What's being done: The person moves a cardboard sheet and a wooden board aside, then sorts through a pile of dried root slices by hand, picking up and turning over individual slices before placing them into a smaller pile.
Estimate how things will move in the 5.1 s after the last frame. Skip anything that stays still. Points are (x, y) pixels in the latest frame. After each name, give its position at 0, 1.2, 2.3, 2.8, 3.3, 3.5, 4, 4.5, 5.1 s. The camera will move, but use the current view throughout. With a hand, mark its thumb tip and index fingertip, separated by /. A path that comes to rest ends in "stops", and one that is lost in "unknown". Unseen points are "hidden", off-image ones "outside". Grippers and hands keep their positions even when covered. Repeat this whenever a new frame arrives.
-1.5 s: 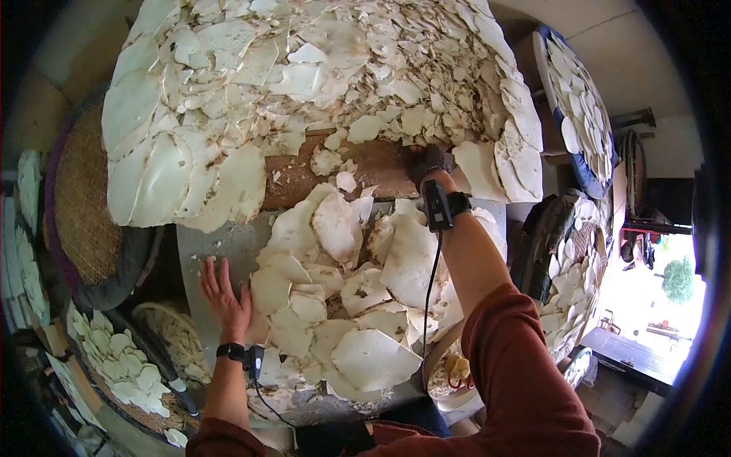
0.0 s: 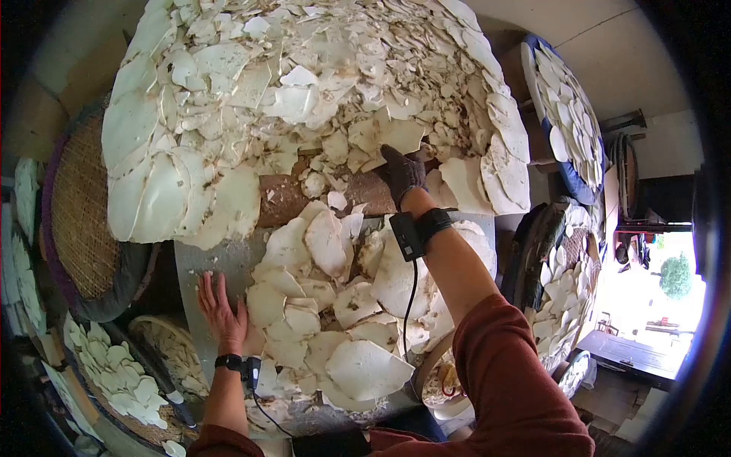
pointed oval root slice: (391, 135) (347, 298) stops
stack of large white root slices: (488, 181) (488, 181) (488, 181) (488, 181) (468, 168) (468, 166) (462, 162) (455, 211) (423, 333)
right hand: (387, 148)/(388, 141) (396, 188)/(400, 188) (438, 173)/(436, 166) (524, 178)/(522, 186) (512, 180)/(502, 180) (513, 181)/(503, 183) (493, 192)/(490, 174) (478, 263)/(494, 234) (452, 371)/(465, 330)

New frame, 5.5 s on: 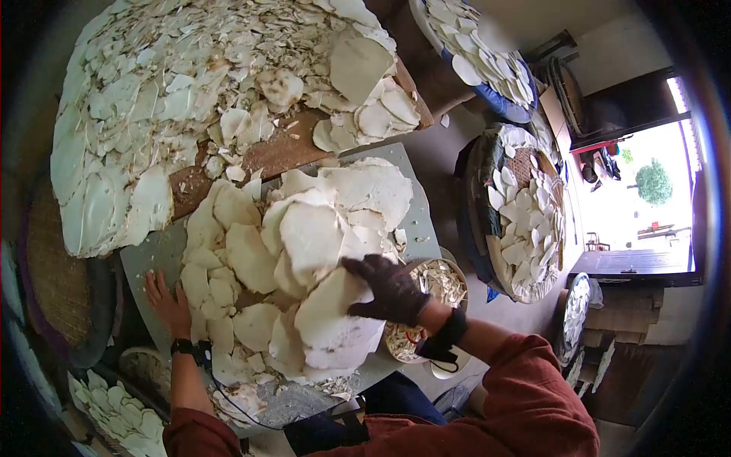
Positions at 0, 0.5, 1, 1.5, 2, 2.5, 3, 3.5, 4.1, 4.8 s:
stack of overlapping cream root slices: (368, 120) (368, 120) (367, 127) (364, 120) (361, 201) (301, 290) (298, 275) stops
bunch of broad rounded root slices: (360, 65) (360, 65) (360, 65) (360, 65) (360, 65) (360, 65) (360, 65) (359, 70) (351, 94) (306, 187)
right hand: (356, 310)/(349, 259) (410, 122)/(402, 130) (401, 114)/(390, 117) (389, 102)/(378, 105) (375, 187)/(362, 182) (327, 275)/(332, 269) (377, 102)/(376, 105) (361, 86)/(361, 87) (355, 107)/(355, 105) (345, 212)/(341, 197)

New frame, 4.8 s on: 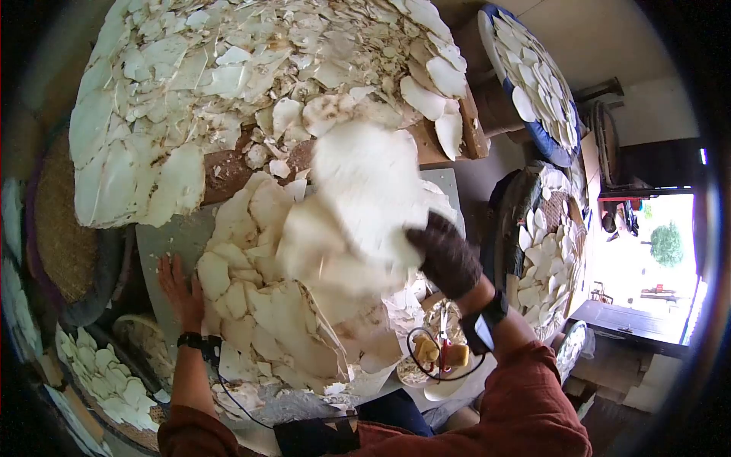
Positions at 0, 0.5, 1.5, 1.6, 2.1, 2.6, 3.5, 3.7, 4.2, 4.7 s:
bunch of broad rounded root slices: (360, 206) (238, 283) stops
bunch of white oval root slices: (441, 82) (441, 82) (441, 85) (440, 84) (436, 82) (420, 101) (352, 339) stops
bunch of flat pale root slices: hidden hidden hidden hidden hidden hidden (442, 104) (442, 104) (425, 103) (426, 109)
smooth round white root slice: hidden hidden hidden hidden hidden hidden (417, 115) (417, 115) (392, 109) (391, 107)
right hand: (403, 247)/(401, 230) (417, 188)/(403, 187) (438, 107)/(452, 92) (436, 106)/(449, 91) (441, 91)/(441, 89) (425, 119)/(425, 109) (451, 142)/(449, 138) (453, 123)/(465, 128) (426, 118)/(435, 94) (421, 135)/(427, 112)

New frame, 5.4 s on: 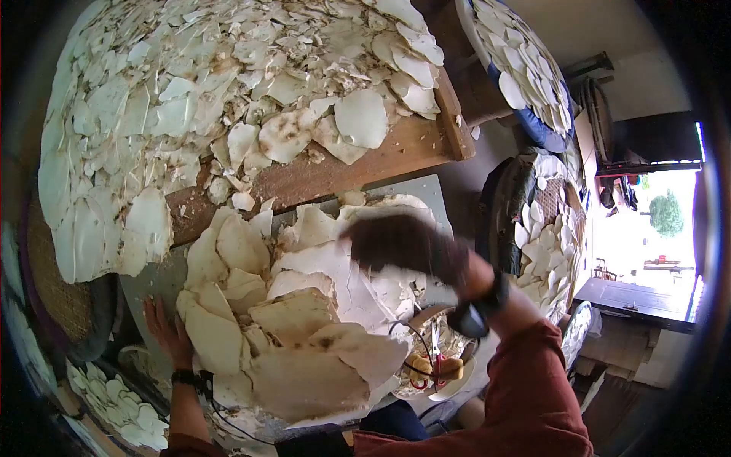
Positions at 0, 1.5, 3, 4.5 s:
angular beige root slice: (336, 141) (336, 141) (354, 126) hidden
thick stack of long root slices: (413, 82) (413, 82) (413, 82) (429, 114)
right hand: (366, 271)/(343, 247) (374, 129)/(384, 116) (368, 123)/(362, 118) (423, 141)/(439, 127)

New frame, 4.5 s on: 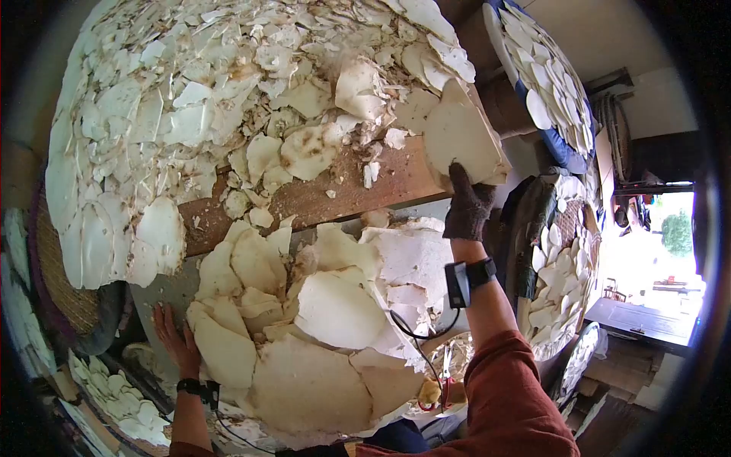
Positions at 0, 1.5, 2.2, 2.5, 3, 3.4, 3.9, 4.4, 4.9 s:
thick stack of long root slices: (463, 139) (347, 415) hidden hidden hidden hidden hidden hidden hidden
round brown-edged root slice: hidden hidden outside outside (408, 446) outside outside hidden hidden
irregular brown-stained root slice: hidden hidden hidden hidden (313, 359) (272, 389) (316, 388) (361, 353) (355, 182)
tapered cream root slice: hidden hidden hidden hidden (267, 450) outside outside outside outside
left hand: (183, 323)/(166, 306) (183, 326)/(166, 310) (290, 454)/(289, 431) (273, 456)/(281, 436) outside/(280, 444) outside outside outside outside/(248, 456)
right hand: (455, 167)/(471, 152) (392, 447)/(374, 427) outside/(311, 450) (328, 455)/(322, 442) (439, 436)/(433, 417) (415, 446)/(410, 427) outside outside (391, 412)/(408, 381)

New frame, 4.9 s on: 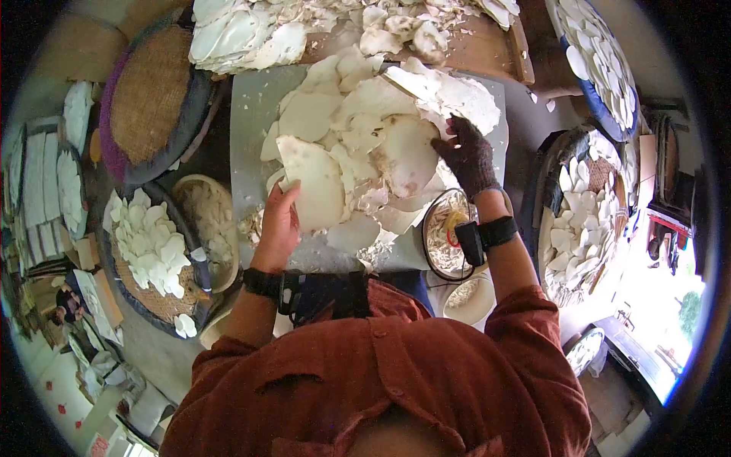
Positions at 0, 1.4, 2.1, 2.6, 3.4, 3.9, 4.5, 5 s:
left hand: (297, 182)/(302, 168) (321, 173)/(290, 139) (349, 198)/(334, 162) (277, 112)/(276, 99) (274, 99)/(265, 82) stops
right hand: (436, 140)/(450, 120) (423, 115)/(444, 88) (400, 151)/(409, 110) (462, 46)/(460, 43) (390, 32)/(378, 31) (482, 11)/(480, 15) (497, 4)/(495, 3) (495, 14)/(497, 13)

